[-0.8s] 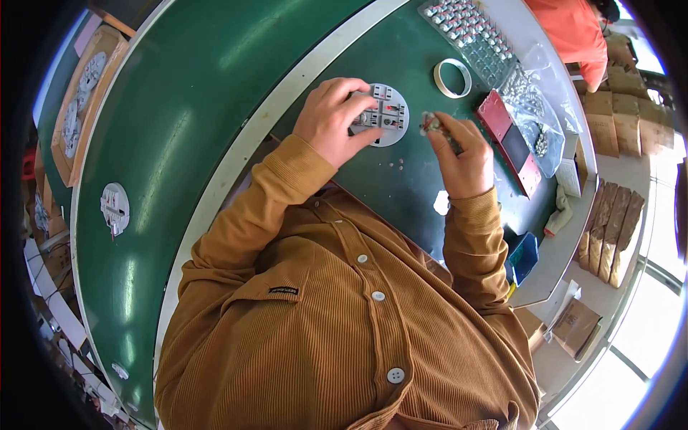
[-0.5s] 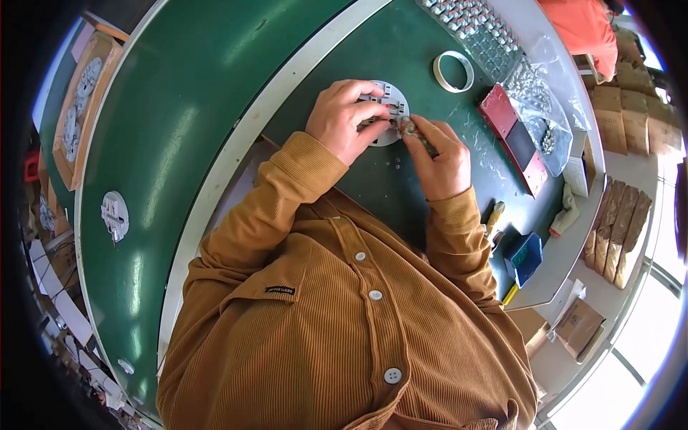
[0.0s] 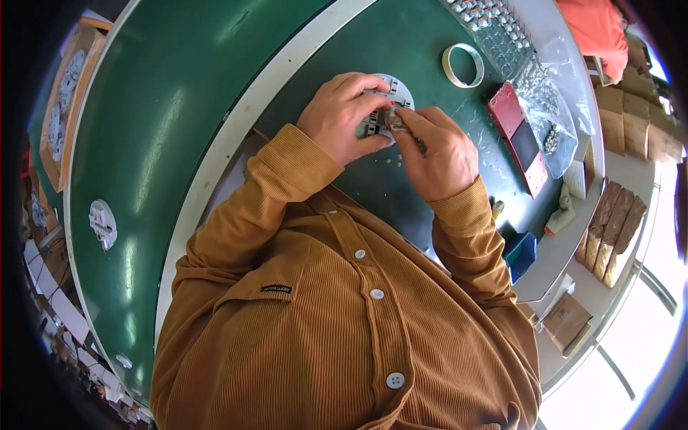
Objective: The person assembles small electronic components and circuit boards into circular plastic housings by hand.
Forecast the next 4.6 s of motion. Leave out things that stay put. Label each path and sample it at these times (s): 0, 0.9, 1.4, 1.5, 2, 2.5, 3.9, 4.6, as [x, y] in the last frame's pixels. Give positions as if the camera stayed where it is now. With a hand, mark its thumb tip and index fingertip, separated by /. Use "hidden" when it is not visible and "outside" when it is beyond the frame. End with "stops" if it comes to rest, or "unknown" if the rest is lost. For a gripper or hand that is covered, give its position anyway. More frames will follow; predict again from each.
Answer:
round gray plastic housing: [384, 105] [386, 104] [430, 124] [428, 124] [414, 139] [423, 136] [412, 134] [407, 124]
small glue tube: [404, 128] [486, 169] stops
left hand: [380, 134]/[387, 108] [381, 138]/[395, 102] [403, 142]/[395, 125] [405, 145]/[401, 137] [401, 144]/[399, 142] [417, 143]/[415, 124] [370, 121]/[373, 101] [369, 111]/[359, 80]
right hand: [403, 139]/[400, 118] [424, 128]/[442, 92] [478, 136]/[437, 64] [472, 141]/[437, 63] [456, 123]/[402, 81] [470, 129]/[419, 74] [471, 127]/[423, 73] [455, 117]/[421, 80]

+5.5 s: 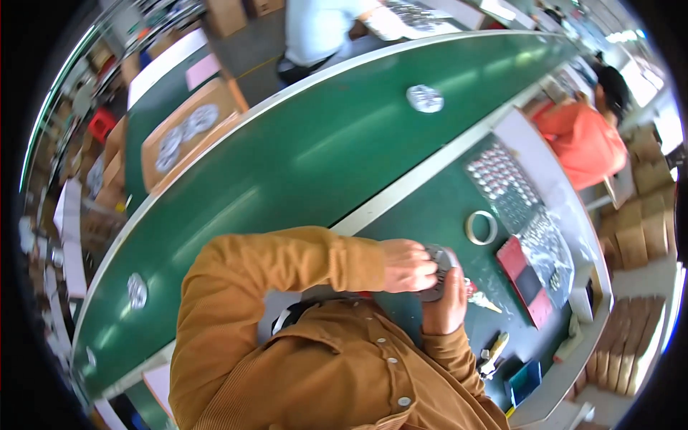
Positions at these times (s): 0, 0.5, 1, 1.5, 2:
round gray plastic housing: [435, 273] [425, 256] [423, 266] stops
left hand: [423, 281]/[419, 278] [407, 251]/[403, 245] [403, 249]/[400, 264] [405, 243]/[403, 260] [405, 242]/[402, 260]
right hand: [455, 270]/[442, 250] [467, 262]/[467, 238] [456, 271]/[441, 263] stops

